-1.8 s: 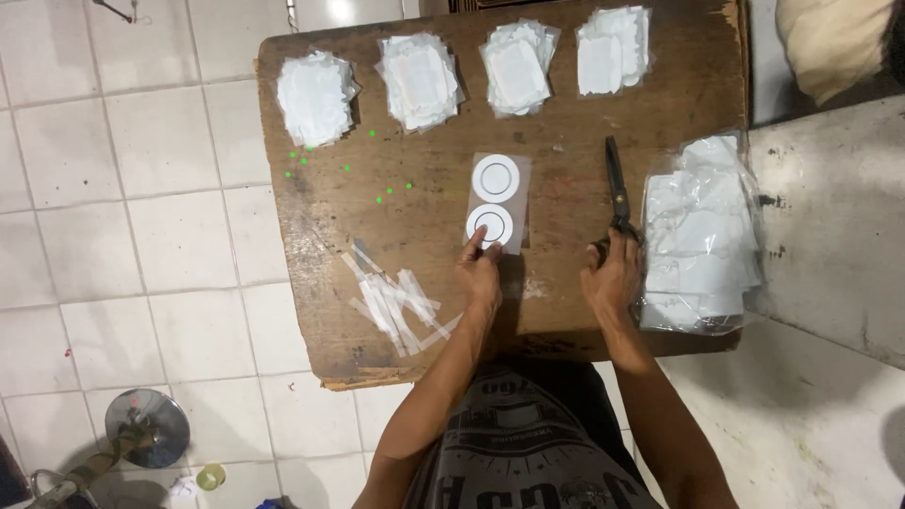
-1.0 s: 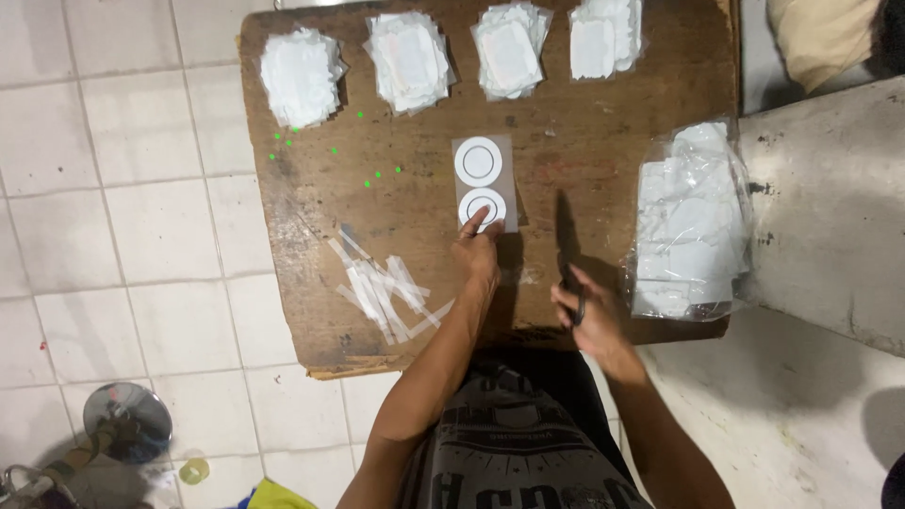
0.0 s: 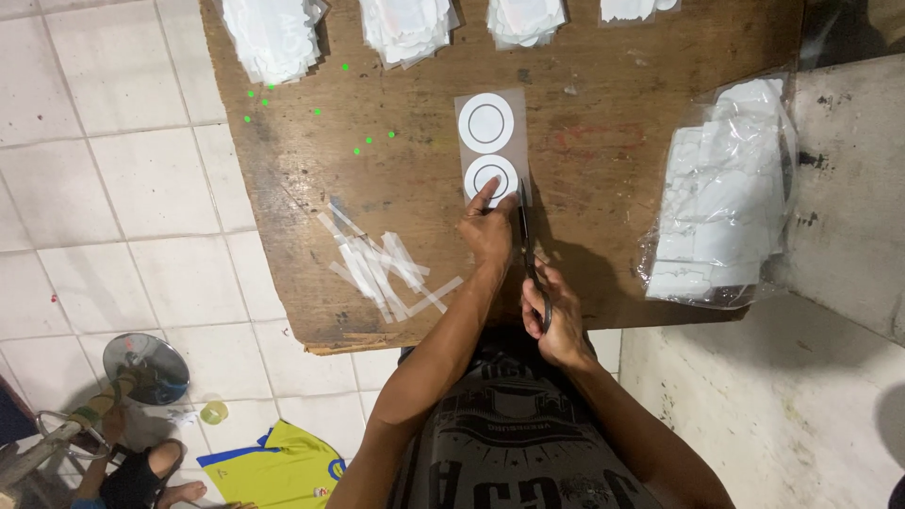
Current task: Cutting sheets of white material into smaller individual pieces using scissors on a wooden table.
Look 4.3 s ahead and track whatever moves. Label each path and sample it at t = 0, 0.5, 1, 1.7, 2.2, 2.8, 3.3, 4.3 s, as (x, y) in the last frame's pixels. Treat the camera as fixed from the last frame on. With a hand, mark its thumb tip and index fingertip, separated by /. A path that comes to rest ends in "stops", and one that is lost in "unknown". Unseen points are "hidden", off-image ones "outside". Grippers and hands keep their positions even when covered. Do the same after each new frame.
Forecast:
black metal scissors: (529, 257) (532, 239) (532, 217) (531, 197) (605, 246) (528, 229) (507, 234) (589, 144)
clear sheet with white ring print: (491, 148) (496, 157) (496, 156) (460, 197) (405, 144) (453, 261) (457, 228) (495, 166)
left hand: (519, 195)/(496, 180) (520, 202)/(497, 184) (517, 202)/(495, 183) (497, 233)/(470, 211) (475, 204)/(436, 174) (468, 286)/(455, 269) (431, 248)/(434, 220) (493, 187)/(469, 164)
right hand: (527, 280)/(530, 262) (532, 261)/(533, 246) (529, 238)/(533, 222) (546, 207)/(534, 196) (628, 245)/(614, 276) (507, 230)/(537, 184) (483, 244)/(512, 202) (582, 181)/(602, 148)

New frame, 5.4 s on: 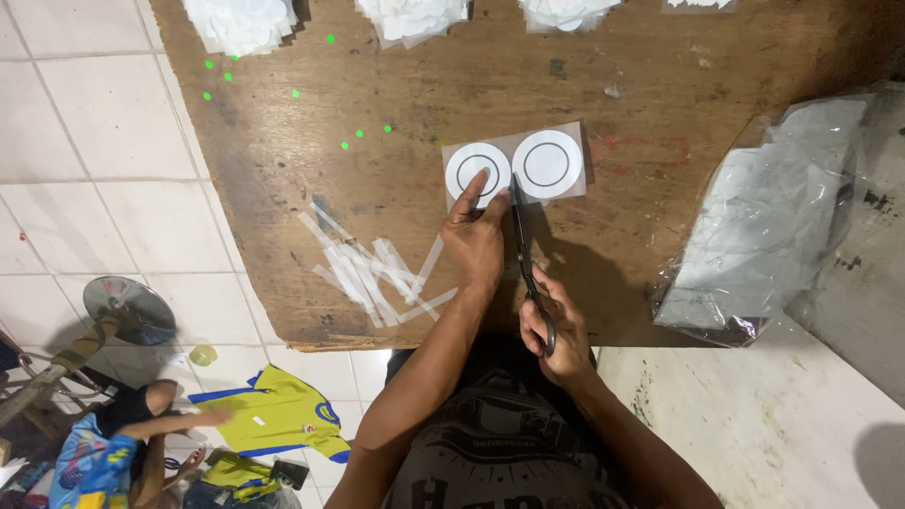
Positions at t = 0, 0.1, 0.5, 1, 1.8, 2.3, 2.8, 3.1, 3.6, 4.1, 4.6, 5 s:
black metal scissors: (525, 262) (523, 262) (526, 255) (525, 246) (540, 297) (647, 274) stops
clear sheet with white ring print: (512, 168) (512, 168) (515, 170) (512, 173) (425, 234) (435, 249) (417, 239) (453, 212) outside outside stops
cut square with white ring print: hidden hidden hidden hidden (524, 177) (524, 177) (617, 61) outside stops
left hand: (506, 194)/(479, 173) (508, 194)/(480, 172) (508, 195)/(481, 173) (510, 201)/(485, 180) (451, 258)/(426, 232) (436, 271)/(399, 238) (407, 262)/(392, 247) (445, 234)/(428, 215) (483, 170)/(446, 128) (423, 261)/(404, 233) (473, 326)/(465, 293) (461, 343)/(453, 318)
right hand: (528, 303)/(531, 270) (528, 302)/(531, 268) (531, 297)/(533, 262) (528, 285)/(533, 252) (528, 306)/(548, 262) (570, 250)/(593, 221) (635, 102)/(641, 102) (733, 1)/outside outside (577, 306)/(589, 298) (735, 308)/(733, 320) (733, 272)/(761, 283)

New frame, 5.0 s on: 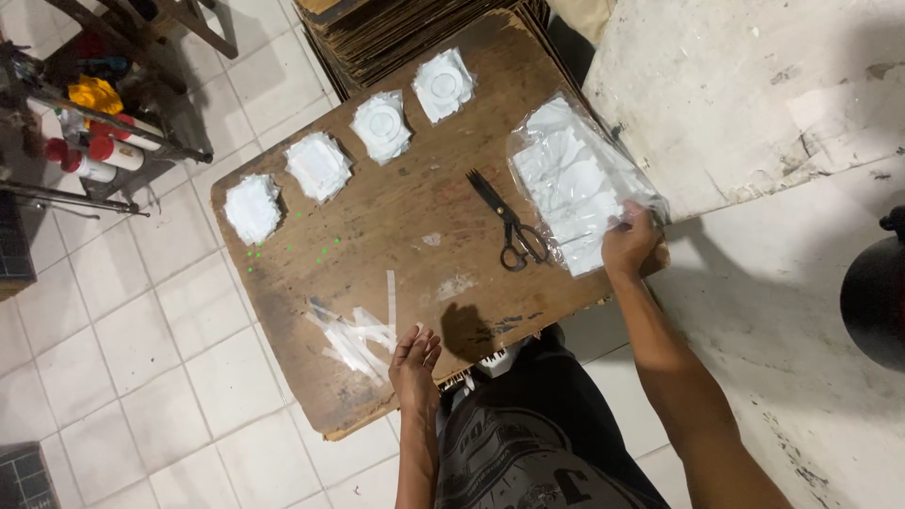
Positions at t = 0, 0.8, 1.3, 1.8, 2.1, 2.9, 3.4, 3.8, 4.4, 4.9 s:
black metal scissors: (508, 219) (508, 219) (508, 219) (508, 219) (508, 219) (508, 219) (495, 222) (450, 284) (426, 268) (420, 260)
clear sheet with white jar-shaped panels: hidden (459, 266) (405, 227) (413, 236) (396, 266) (392, 257) (385, 257) (382, 256) (382, 259) (384, 263)
left hand: (425, 340)/(418, 329) (463, 324)/(468, 308) (414, 241)/(395, 232) (418, 248)/(405, 231) (367, 271)/(372, 252) (428, 244)/(419, 239) (424, 241)/(414, 237) (422, 239)/(412, 237) (424, 243)/(412, 242) (426, 247)/(415, 244)
right hand: (607, 210)/(622, 203) (486, 251)/(483, 235) (447, 198)/(446, 185) (439, 207)/(443, 193) (411, 222)/(417, 211) (518, 256)/(518, 233) (503, 253)/(516, 238) (478, 299)/(480, 301) (451, 289)/(456, 294) (443, 281)/(449, 280)

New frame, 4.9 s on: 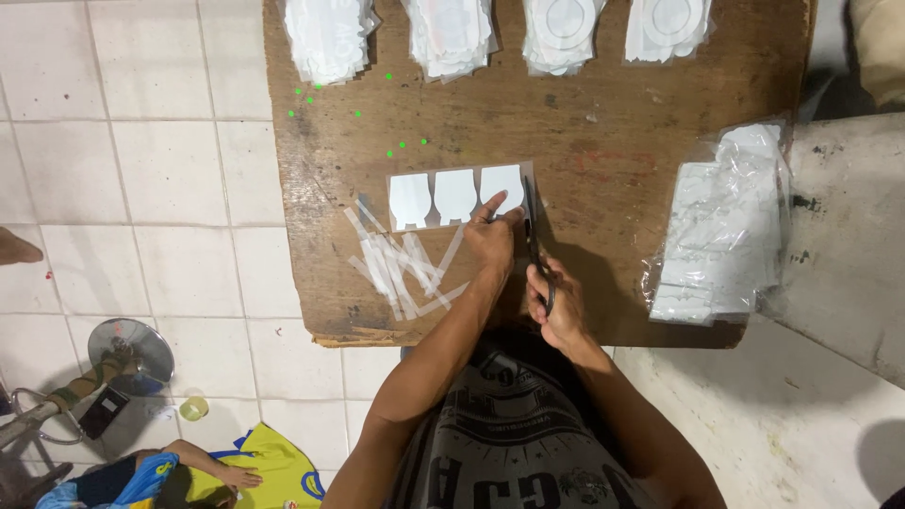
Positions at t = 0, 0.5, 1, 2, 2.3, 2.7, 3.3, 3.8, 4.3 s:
black metal scissors: (534, 246) (553, 273) (622, 294) (563, 303) (536, 315) (548, 325) (656, 268) (620, 247) (658, 201)
clear sheet with white jar-shaped panels: (461, 197) (434, 195) (376, 237) (345, 280) (346, 327) (339, 302) (555, 269) (576, 259) (528, 212)
left hand: (522, 209)/(506, 194) (514, 199)/(464, 170) (448, 251)/(398, 218) (418, 281)/(372, 269) (411, 294)/(348, 297) (410, 304)/(349, 285) (411, 343)/(407, 317) (407, 262)/(374, 252) (553, 274)/(555, 244)
right hand: (530, 266)/(529, 261) (570, 256)/(553, 294) (643, 280)/(613, 310) (560, 302)/(584, 264) (543, 309)/(561, 269) (547, 318)/(573, 272) (622, 265)/(675, 218) (591, 263)/(646, 206) (592, 215)/(669, 168)

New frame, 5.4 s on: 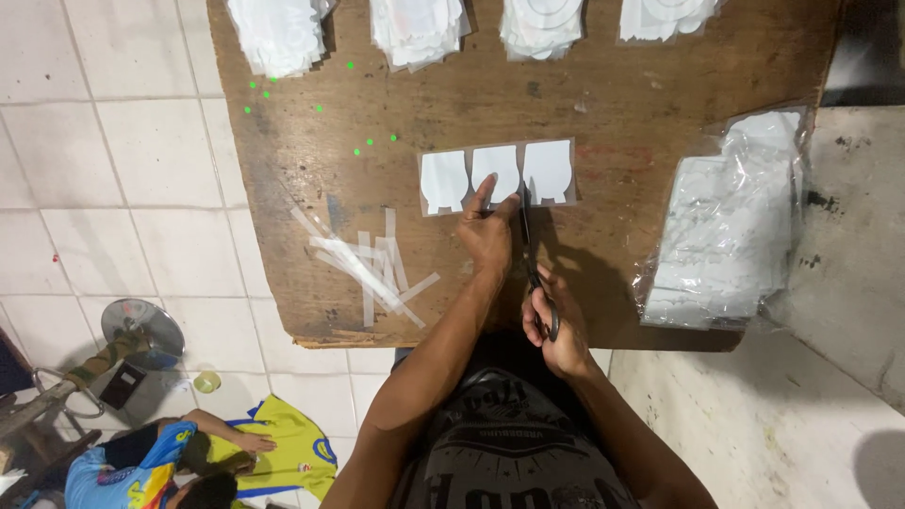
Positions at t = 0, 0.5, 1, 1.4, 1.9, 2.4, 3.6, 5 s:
black metal scissors: (532, 257) (530, 256) (528, 241) (525, 220) (604, 167) (596, 159) (529, 269) (642, 185)
clear sheet with white jar-shaped panels: (496, 177) (497, 176) (494, 179) (465, 200) (464, 190) (510, 184) (516, 184) (456, 214)
left hand: (516, 196)/(488, 176) (516, 197)/(488, 176) (513, 201)/(486, 179) (507, 218)/(477, 195) (505, 207)/(487, 185) (505, 207)/(486, 184) (517, 207)/(489, 186) (469, 245)/(449, 211)
right hand: (539, 287)/(536, 266) (527, 290)/(532, 268) (527, 270)/(531, 249) (532, 253)/(531, 229) (568, 212)/(615, 173) (555, 206)/(607, 161) (529, 298)/(535, 276) (609, 222)/(642, 200)

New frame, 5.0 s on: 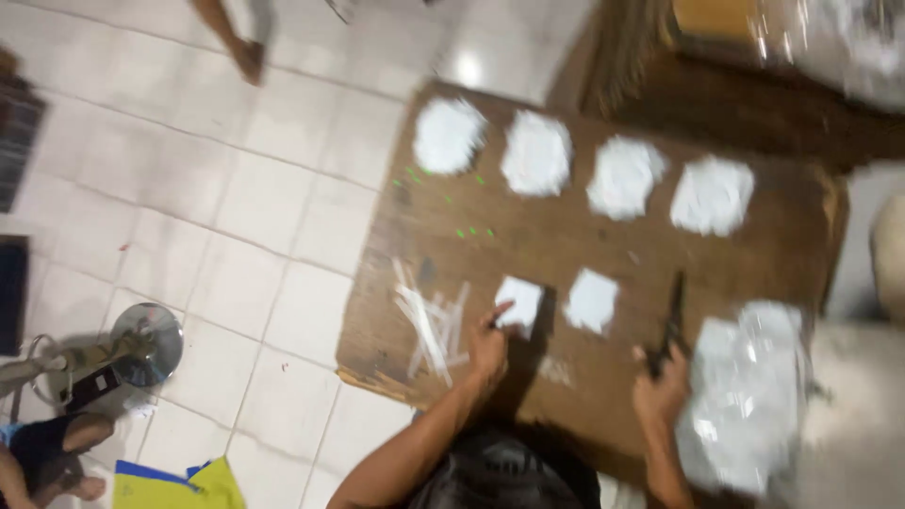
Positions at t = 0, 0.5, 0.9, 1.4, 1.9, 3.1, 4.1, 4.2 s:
clear sheet with white jar-shaped panels: (518, 304) (509, 313) (508, 302) (548, 291) (562, 259) (548, 230) (548, 155) (548, 155)
white jar-shaped cut piece: (591, 301) (580, 303) (571, 305) (559, 308) (573, 268) (717, 194) stops
white jar-shaped cut piece: (591, 304) (580, 304) (571, 305) (558, 305) (571, 266) (628, 192) (630, 177) (630, 177)
left hand: (521, 331)/(511, 300) (507, 337)/(498, 315) (505, 325)/(497, 305) (544, 309)/(535, 297) (557, 270)/(548, 261) (554, 248)/(546, 232) (501, 270)/(491, 253) (504, 276)/(494, 259)

